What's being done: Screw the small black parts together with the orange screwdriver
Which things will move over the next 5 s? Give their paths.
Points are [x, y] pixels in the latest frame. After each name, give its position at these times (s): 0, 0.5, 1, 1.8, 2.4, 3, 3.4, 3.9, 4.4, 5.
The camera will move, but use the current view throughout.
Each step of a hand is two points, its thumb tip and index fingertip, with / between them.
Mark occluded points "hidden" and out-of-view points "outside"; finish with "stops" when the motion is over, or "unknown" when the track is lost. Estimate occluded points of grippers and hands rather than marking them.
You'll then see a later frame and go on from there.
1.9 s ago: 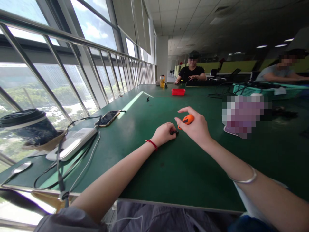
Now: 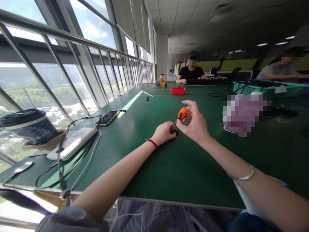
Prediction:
orange and black screwdriver: [182, 116] [182, 115] [183, 119] [182, 120] [184, 123] [187, 122] [181, 127] stops
right hand: [177, 121]/[182, 103] [177, 120]/[179, 108] [177, 121]/[177, 113] [175, 121]/[179, 113] [175, 122]/[176, 124] [180, 124]/[181, 124] [178, 129]/[176, 128] stops

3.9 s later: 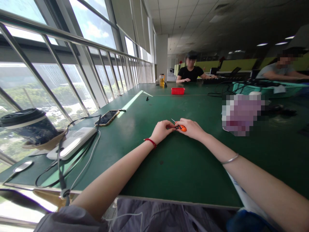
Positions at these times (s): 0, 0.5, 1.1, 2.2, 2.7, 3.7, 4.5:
orange and black screwdriver: [181, 127] [181, 127] [181, 127] [180, 124] [180, 126] [184, 125] [189, 121]
right hand: [177, 130]/[175, 128] [177, 129]/[175, 128] [177, 129]/[176, 127] [176, 128]/[175, 125] [177, 129]/[175, 127] [179, 128]/[178, 127] [185, 124]/[184, 123]

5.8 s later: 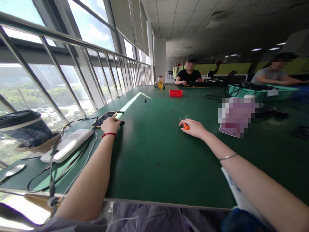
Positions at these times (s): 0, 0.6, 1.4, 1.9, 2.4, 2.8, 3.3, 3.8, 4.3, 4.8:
orange and black screwdriver: [185, 125] [185, 125] [188, 119] [189, 115] [188, 116] stops
small black plastic part assembly: [122, 122] [122, 122] [129, 123] [173, 133] stops
left hand: [121, 121]/[119, 122] [122, 122]/[120, 122] [130, 122]/[128, 122] [174, 136]/[174, 134] stops
right hand: [183, 129]/[180, 127] [182, 129]/[180, 127] [182, 118]/[182, 117] [186, 108]/[190, 112] [184, 111]/[188, 115] [184, 111]/[189, 115] [185, 108]/[189, 115] [182, 110]/[187, 113] stops

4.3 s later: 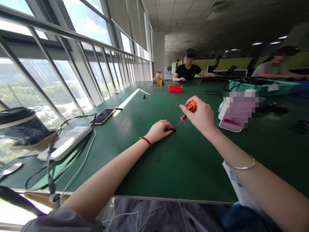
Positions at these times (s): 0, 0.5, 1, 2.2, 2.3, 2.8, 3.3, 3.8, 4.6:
right hand: [181, 106]/[187, 106] [182, 107]/[187, 106] [180, 109]/[184, 107] [180, 107]/[185, 107] [181, 110]/[184, 105] [180, 111]/[182, 108] [179, 113]/[182, 105] [179, 111]/[182, 108] [177, 111]/[185, 103]

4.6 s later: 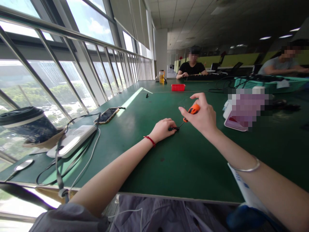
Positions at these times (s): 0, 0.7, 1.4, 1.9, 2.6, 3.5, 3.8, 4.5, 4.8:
orange and black screwdriver: [190, 113] [190, 113] [186, 109] [188, 116] [187, 117] [185, 113] [185, 117] [186, 116] [179, 110]
right hand: [181, 109]/[189, 101] [182, 110]/[187, 107] [183, 111]/[187, 101] [181, 113]/[186, 117] [180, 114]/[185, 118] [180, 114]/[184, 102] [176, 114]/[181, 112] [176, 113]/[180, 113] [177, 115]/[181, 102]

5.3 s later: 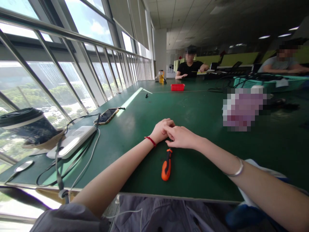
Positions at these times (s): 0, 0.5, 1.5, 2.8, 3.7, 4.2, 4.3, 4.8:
orange and black screwdriver: [168, 163] [195, 164] [184, 130] [179, 122] [180, 123] [180, 123] [180, 124] [181, 121]
small black plastic part assembly: [172, 128] [172, 128] [165, 123] [171, 125] stops
left hand: [172, 131]/[173, 131] [173, 128]/[173, 128] [166, 124]/[166, 124] [173, 127]/[173, 126] stops
right hand: [168, 141]/[165, 136] [183, 150]/[174, 151] [183, 129]/[182, 126] [176, 127]/[175, 125] [175, 128]/[175, 126] [175, 128]/[175, 126] [175, 128]/[175, 127] [176, 124]/[176, 124]

